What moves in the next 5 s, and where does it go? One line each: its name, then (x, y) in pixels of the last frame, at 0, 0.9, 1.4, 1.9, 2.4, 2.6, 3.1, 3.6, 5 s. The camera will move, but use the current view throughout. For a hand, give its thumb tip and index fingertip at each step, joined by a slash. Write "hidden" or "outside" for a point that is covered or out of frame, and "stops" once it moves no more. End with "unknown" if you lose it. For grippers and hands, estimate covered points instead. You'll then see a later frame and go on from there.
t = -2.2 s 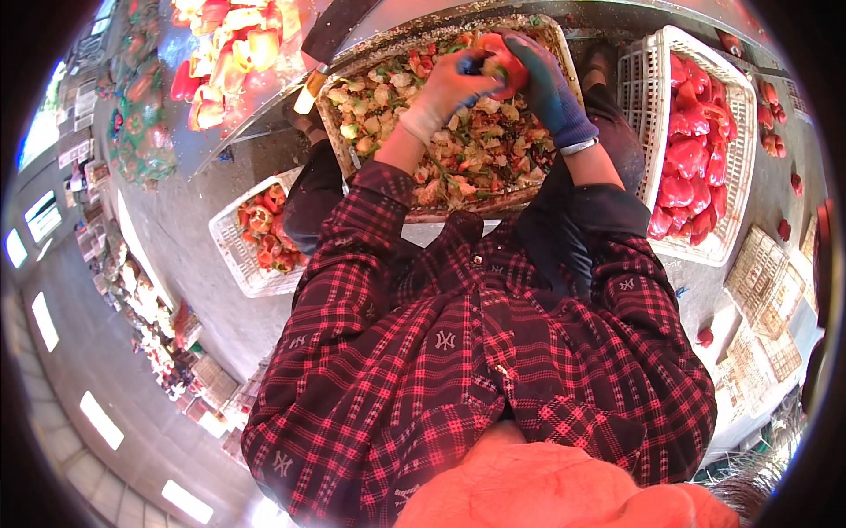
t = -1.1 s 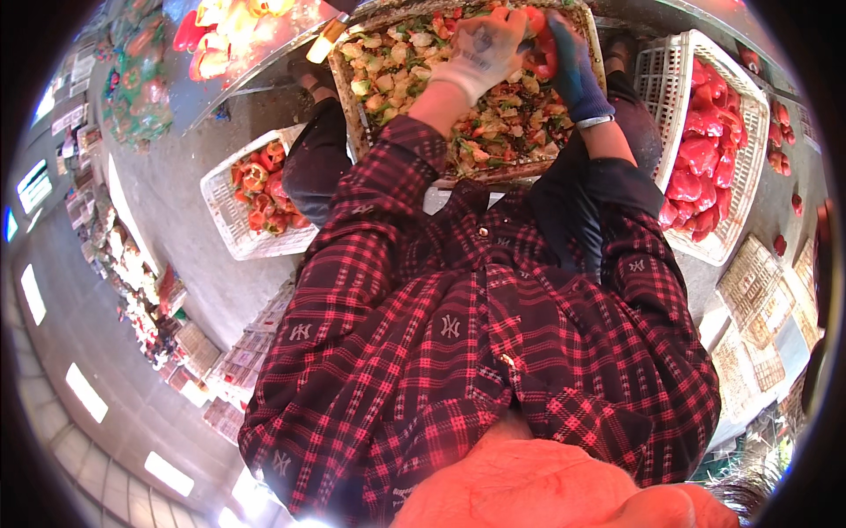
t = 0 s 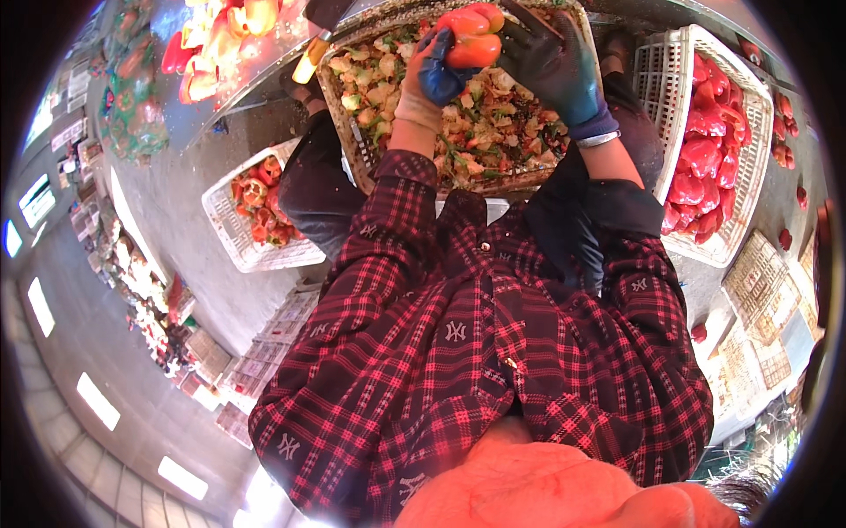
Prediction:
cleaver with wooden handle: (322, 25) (322, 25) (322, 25) (322, 25) (322, 25) (322, 25) (322, 25) (322, 25) outside
orange-red bell pepper: (469, 36) (487, 54) (499, 44) (497, 55) (491, 55) (490, 61) (496, 69) (499, 29) outside
left hand: (442, 33)/(462, 21) (489, 50)/(487, 22) (458, 41)/(469, 33) (482, 38)/(487, 33) (449, 52)/(463, 37) (449, 49)/(466, 34) (453, 45)/(467, 34) (495, 55)/(489, 29) (430, 40)/(418, 13)
right hand: (564, 18)/(509, 4) (486, 77)/(489, 45) (524, 41)/(512, 27) (511, 51)/(508, 28) (525, 53)/(508, 33) (551, 54)/(516, 42) (481, 98)/(499, 45) (511, 38)/(507, 23) outside

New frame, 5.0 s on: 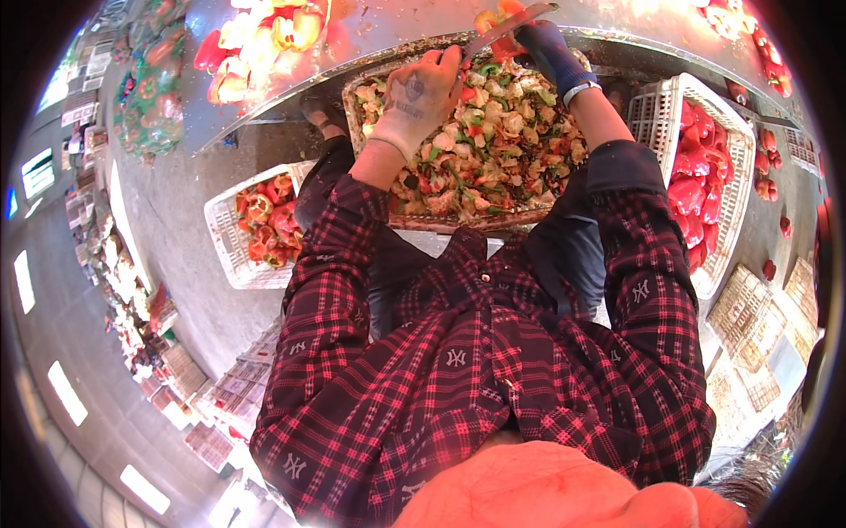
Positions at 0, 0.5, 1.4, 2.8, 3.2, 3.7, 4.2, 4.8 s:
cleaver with wooden handle: (494, 33) (509, 23) (436, 43) (409, 8) stops
orange-red bell pepper: (502, 29) (500, 23) (526, 46) (539, 62) (530, 88) (472, 124) (504, 138) (669, 144)
left hand: (459, 78)/(452, 52) (450, 46)/(431, 46) (446, 34)/(442, 22) (529, 71)/(512, 53) (518, 163)/(520, 136) (438, 108)/(447, 92) (470, 105)/(476, 106) (509, 112)/(512, 109)
right hand: (506, 22)/(505, 27) (492, 34)/(493, 28) (537, 50)/(532, 42) (539, 73)/(536, 59) (536, 101)/(545, 76) (521, 138)/(512, 113) (534, 141)/(523, 127) (692, 162)/(680, 134)

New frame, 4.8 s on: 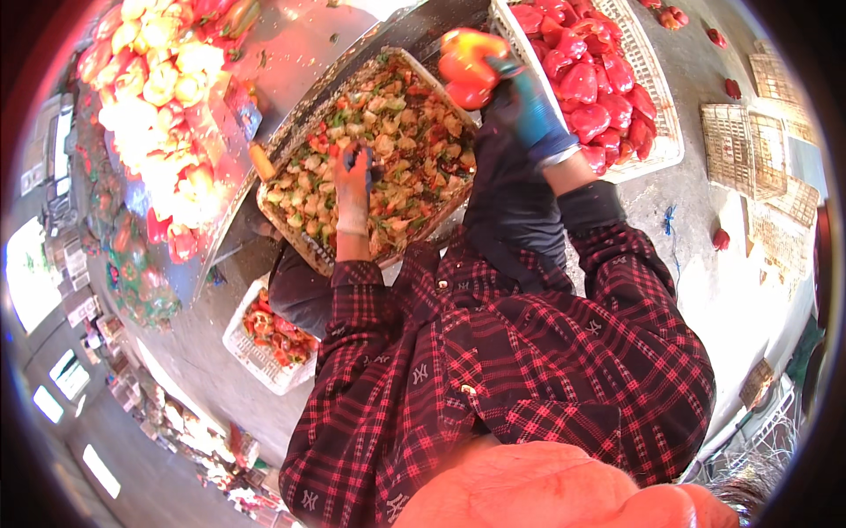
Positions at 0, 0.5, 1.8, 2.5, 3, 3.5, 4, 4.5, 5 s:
red bell pepper half: hidden hidden (321, 140) (349, 109) (360, 104) (375, 131) (377, 141) (372, 136) (360, 137)
red-green bell pepper half: hidden hidden (286, 133) hidden hidden hidden (353, 123) stops
left hand: (360, 149)/(366, 144) (392, 162)/(391, 156) (336, 159)/(330, 137) (366, 146)/(349, 125) (378, 137)/(365, 123) (326, 157)/(316, 151) (359, 129)/(347, 122) (366, 152)/(353, 136) (331, 140)/(338, 137)
right hand: (501, 59)/(477, 48) (595, 41)/(592, 38) (328, 108)/(308, 125) (357, 115)/(354, 130) (371, 143)/(362, 126) (370, 135)/(377, 106) (370, 120)/(361, 122) (374, 107)/(359, 118) (363, 112)/(355, 115)

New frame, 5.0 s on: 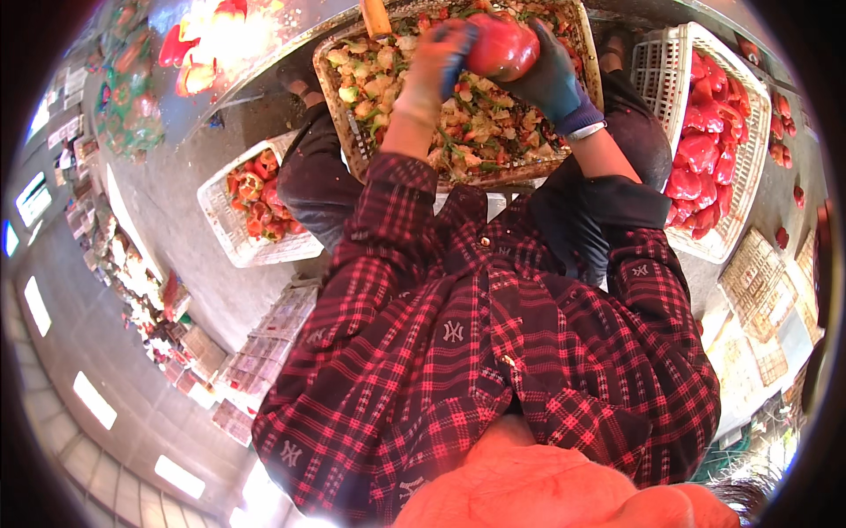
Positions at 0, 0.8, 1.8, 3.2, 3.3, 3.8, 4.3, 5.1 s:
red bell pepper half: (500, 48) (474, 60) (481, 62) (489, 75) (492, 76) (493, 66) (497, 88) hidden
left hand: (464, 30)/(465, 29) (434, 31)/(449, 29) (441, 50)/(443, 39) (467, 72)/(460, 53) (470, 64)/(475, 58) (453, 44)/(451, 38) (272, 165)/(269, 161) (400, 74)/(397, 59)
right hand: (528, 29)/(507, 22) (509, 48)/(489, 43) (496, 62)/(494, 43) (514, 75)/(496, 65) (512, 70)/(497, 60) (501, 80)/(490, 71) (527, 97)/(503, 81) (717, 113)/(709, 104)

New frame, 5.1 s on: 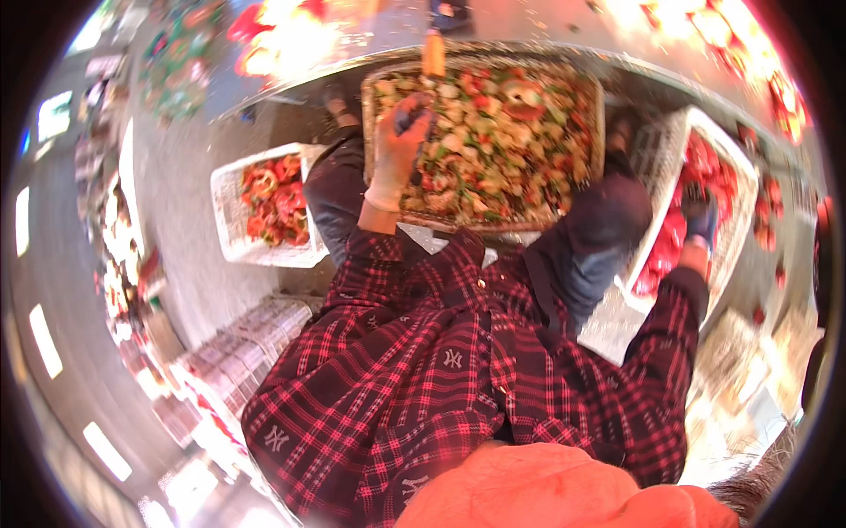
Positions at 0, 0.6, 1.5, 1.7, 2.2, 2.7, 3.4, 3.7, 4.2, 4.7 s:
red bell pepper with green stem: hidden (279, 22) (398, 119) (440, 146) (476, 147) (493, 141) (499, 158) (495, 167) (501, 161) (505, 162)
red bell pepper half with core: hidden hidden hidden hidden (429, 126) (360, 75) hidden hidden hidden hidden
left hand: (426, 114)/(426, 98) (282, 33)/(256, 8) (413, 141)/(367, 99) (436, 154)/(410, 115) (394, 120)/(421, 105) (335, 64)/(333, 59) (480, 182)/(489, 153) (488, 166)/(486, 149) (484, 161)/(484, 138) (485, 176)/(481, 137)
right hand: (704, 187)/(698, 179) (617, 92)/(593, 67) (416, 121)/(416, 106) (446, 134)/(440, 122) (504, 128)/(485, 114) (507, 121)/(496, 115) (505, 141)/(492, 135) (498, 151)/(489, 149) (523, 143)/(508, 137) (514, 156)/(514, 134)

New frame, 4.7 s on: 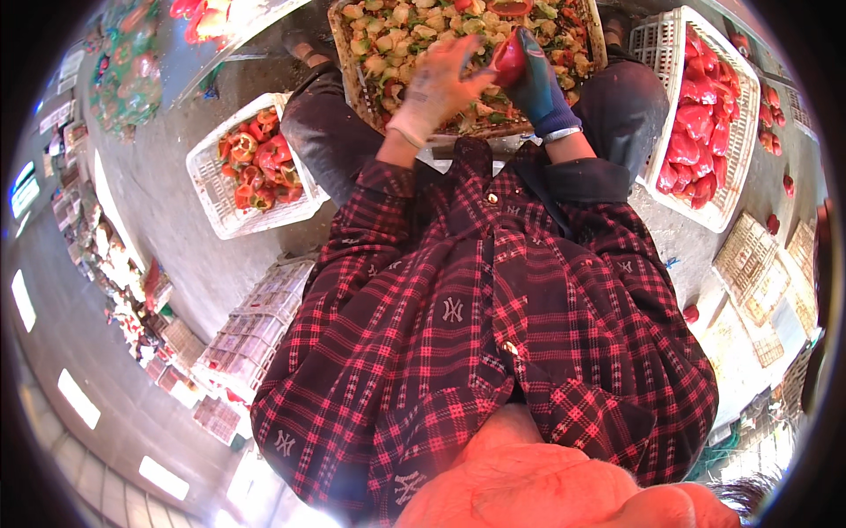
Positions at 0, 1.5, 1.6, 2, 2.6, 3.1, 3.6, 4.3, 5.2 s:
red-green bell pepper half: (509, 7) (509, 7) (509, 7) (509, 7) (509, 7) (561, 19) (559, 14) (539, 29) (538, 22)
red bell pepper with green stem: (508, 59) (587, 42) (649, 47) hidden hidden hidden hidden hidden hidden
left hand: (488, 73)/(478, 37) (562, 21)/(555, 4) (551, 13)/outside (497, 68)/(496, 64) outside (546, 17)/outside (565, 14)/(564, 7) (543, 18)/(541, 11) outside
right hand: (516, 51)/(512, 32) (609, 41)/(611, 31) (677, 59)/(670, 44) (703, 73)/(707, 67) (587, 8)/outside (578, 5)/outside (550, 22)/outside (552, 14)/(535, 4) (562, 3)/outside

